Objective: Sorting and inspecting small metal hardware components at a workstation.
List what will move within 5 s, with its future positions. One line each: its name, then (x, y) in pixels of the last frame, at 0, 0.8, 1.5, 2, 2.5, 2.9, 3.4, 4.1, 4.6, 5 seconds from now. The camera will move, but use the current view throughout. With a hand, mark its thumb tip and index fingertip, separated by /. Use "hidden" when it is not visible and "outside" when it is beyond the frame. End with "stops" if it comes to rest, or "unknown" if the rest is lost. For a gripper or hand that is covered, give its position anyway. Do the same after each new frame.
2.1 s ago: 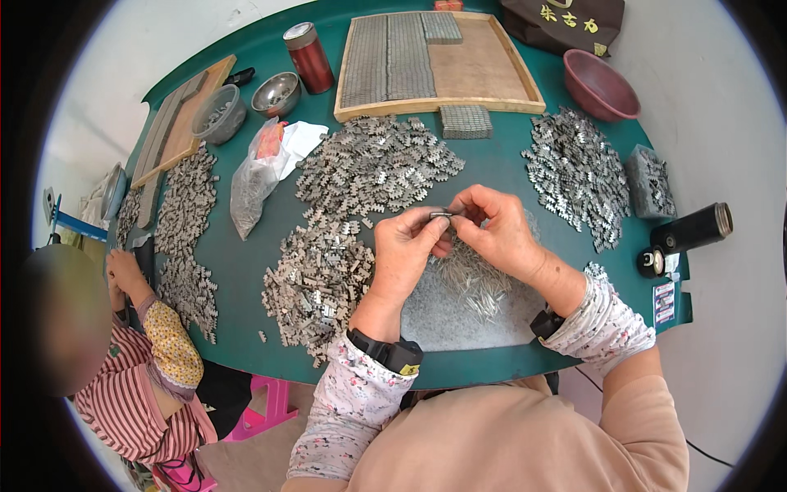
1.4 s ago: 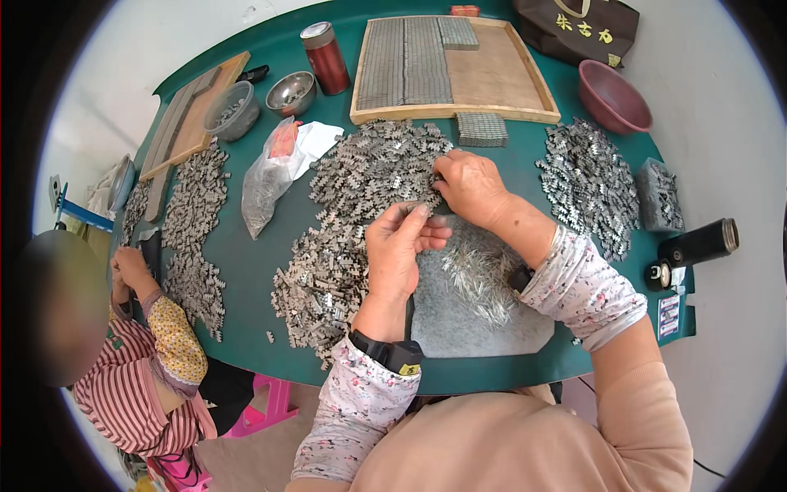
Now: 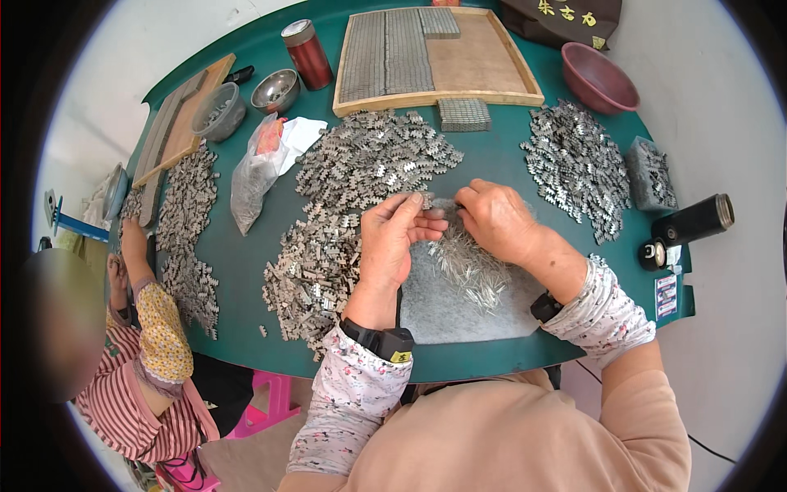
metal watch band segment: (424, 200) (444, 211) (449, 218) (459, 224) (468, 230) (471, 232) (463, 227) (453, 225) (465, 228) (473, 233)
left hand: (417, 195)/(428, 198) (452, 212)/(457, 211) (458, 217)/(465, 220) (469, 226)/(475, 226) (478, 234)/(483, 231) (478, 237)/(485, 233) (462, 221)/(474, 223) (464, 223)/(467, 227) (474, 233)/(479, 230) (479, 237)/(486, 234)
right hand: (463, 216)/(469, 207) (471, 218)/(470, 208) (507, 241)/(502, 231) (508, 238)/(505, 230) (492, 226)/(493, 225) (491, 229)/(495, 225) (478, 236)/(478, 219) (505, 233)/(509, 228) (500, 222)/(500, 211) (490, 222)/(486, 218)

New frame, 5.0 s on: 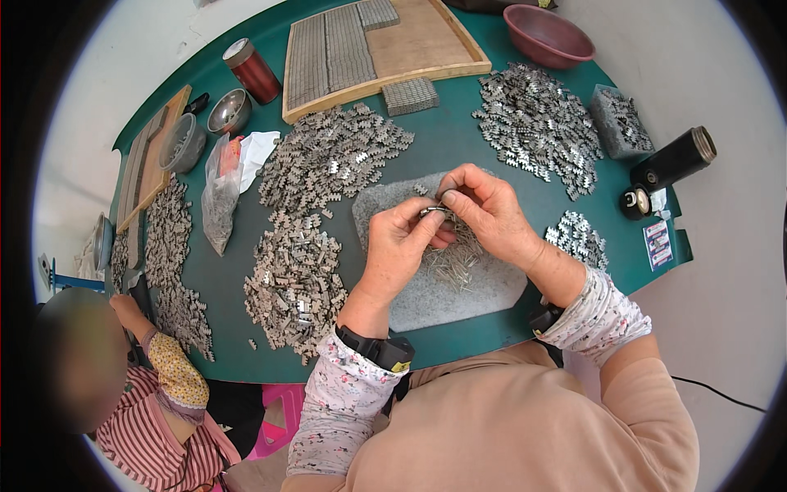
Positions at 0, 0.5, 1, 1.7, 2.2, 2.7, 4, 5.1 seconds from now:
metal watch band segment: (433, 210) (430, 212) (418, 204) (434, 211) (445, 218) (445, 221) (441, 220) (438, 215)
left hand: (440, 213)/(448, 210) (439, 213)/(448, 210) (423, 204)/(433, 205) (434, 214)/(446, 210) (446, 223)/(457, 224) (446, 225)/(459, 227) (435, 217)/(441, 232) (429, 215)/(432, 219)
right hand: (447, 196)/(443, 193) (448, 210)/(446, 198) (487, 197)/(483, 187) (474, 201)/(471, 196) (453, 207)/(447, 197) (454, 211)/(450, 201) (448, 237)/(436, 197) (447, 231)/(433, 191)

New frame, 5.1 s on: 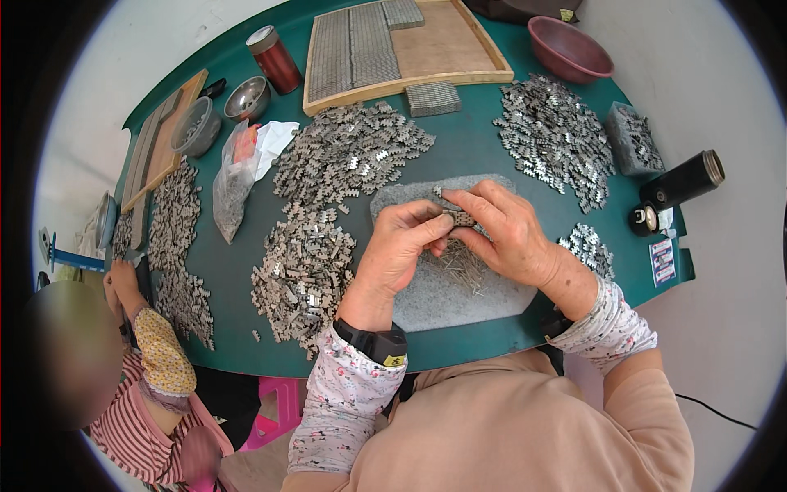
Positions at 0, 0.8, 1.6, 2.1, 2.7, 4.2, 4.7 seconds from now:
metal watch band segment: (457, 218) (462, 223) (392, 191) (399, 193) (423, 202) (429, 210) (438, 212)
left hand: (448, 217)/(451, 222) (446, 208)/(459, 221) (402, 190)/(404, 191) (411, 191)/(416, 192) (438, 204)/(439, 201) (443, 210)/(445, 210) (455, 216)/(457, 213)
right hand: (464, 234)/(456, 195) (461, 232)/(457, 206) (448, 195)/(452, 187) (469, 194)/(471, 184) (453, 207)/(453, 193) (498, 217)/(495, 212) (497, 213)/(490, 205)

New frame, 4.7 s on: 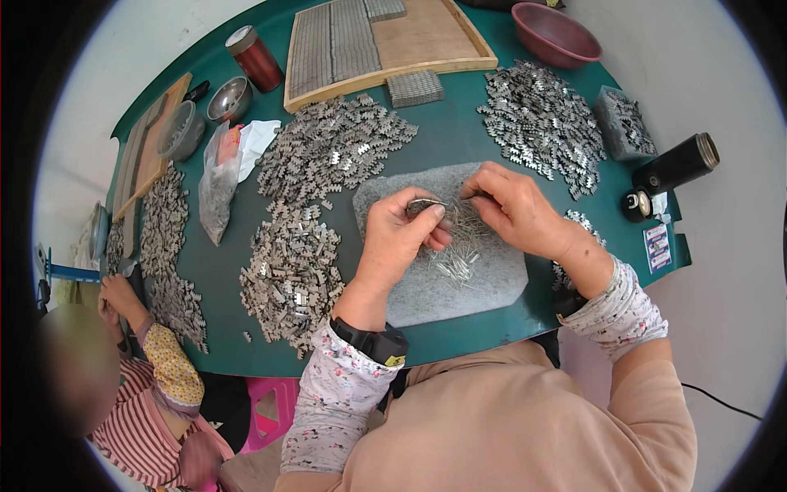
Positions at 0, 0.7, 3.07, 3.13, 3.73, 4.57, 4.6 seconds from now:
metal watch band segment: (422, 204) (434, 213) (399, 197) (389, 192) stops
left hand: (440, 208)/(442, 205) (448, 217)/(451, 212) (421, 195)/(420, 209) (411, 190)/(411, 204) stops
right hand: (482, 203)/(475, 196) (465, 210)/(458, 197) (472, 212)/(474, 189) (477, 214)/(475, 192) (461, 214)/(447, 200) (491, 167)/(488, 158) (494, 174)/(488, 166)

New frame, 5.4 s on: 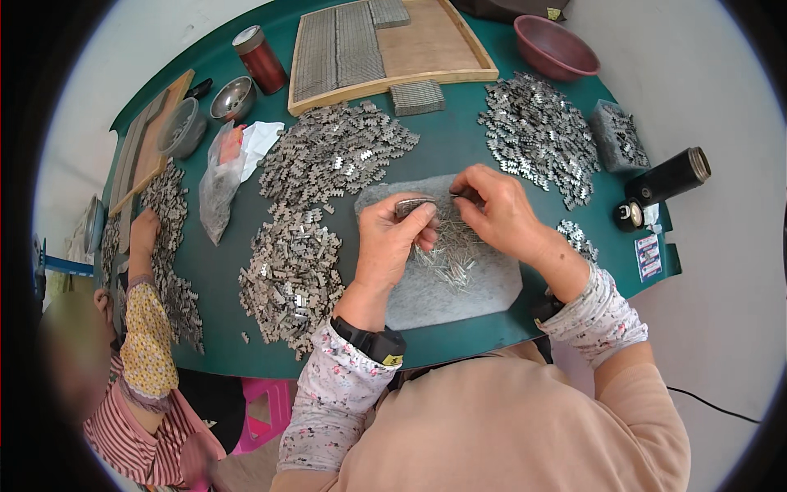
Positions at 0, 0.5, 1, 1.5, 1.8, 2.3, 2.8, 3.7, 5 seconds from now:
metal watch band segment: (414, 204) (423, 207) (409, 204) (415, 209) (423, 213) (420, 214) (420, 213) (424, 214) (432, 217)
left hand: (430, 205)/(433, 203) (437, 210)/(439, 205) (428, 206)/(434, 205) (432, 207)/(435, 208) (443, 214)/(444, 213) (440, 214)/(442, 213) (440, 213)/(441, 213) (442, 216)/(443, 214) (450, 221)/(453, 216)
right hand: (465, 201)/(467, 190) (458, 212)/(458, 199) (482, 197)/(478, 188) (487, 219)/(486, 215) (491, 217)/(489, 211) (486, 221)/(485, 216) (484, 219)/(482, 213) (477, 213)/(475, 202) (462, 211)/(460, 205)

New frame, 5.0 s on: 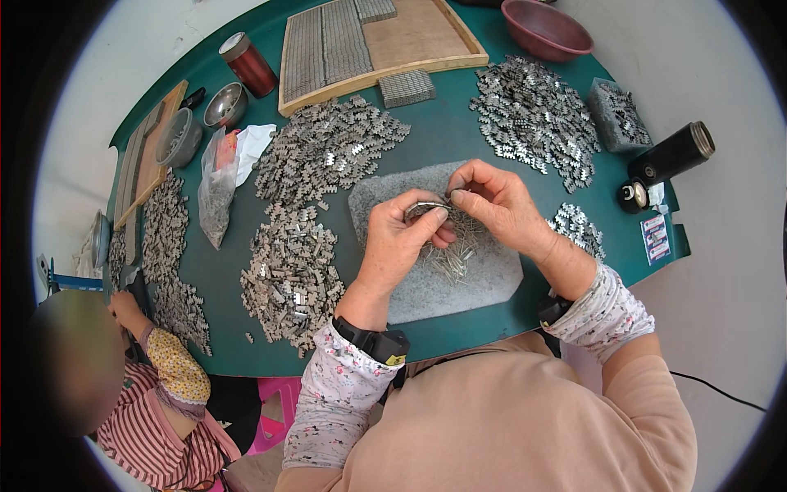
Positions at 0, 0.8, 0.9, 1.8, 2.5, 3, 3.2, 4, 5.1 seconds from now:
metal watch band segment: (425, 208) (418, 207) (418, 207) (401, 193) (404, 202) (416, 200) (395, 198) (409, 201) (416, 208)
left hand: (444, 210)/(447, 205) (430, 208)/(437, 207) (428, 204)/(436, 205) (414, 196)/(424, 195) (427, 198)/(429, 200) (431, 199)/(435, 197) (417, 197)/(423, 196) (432, 203)/(433, 197) (436, 211)/(439, 206)
right hand: (455, 199)/(454, 193) (444, 226)/(442, 203) (444, 223)/(442, 202) (494, 141)/(494, 137) (469, 189)/(471, 181) (448, 203)/(450, 194) (488, 183)/(484, 174) (487, 208)/(482, 200) (448, 213)/(445, 195)

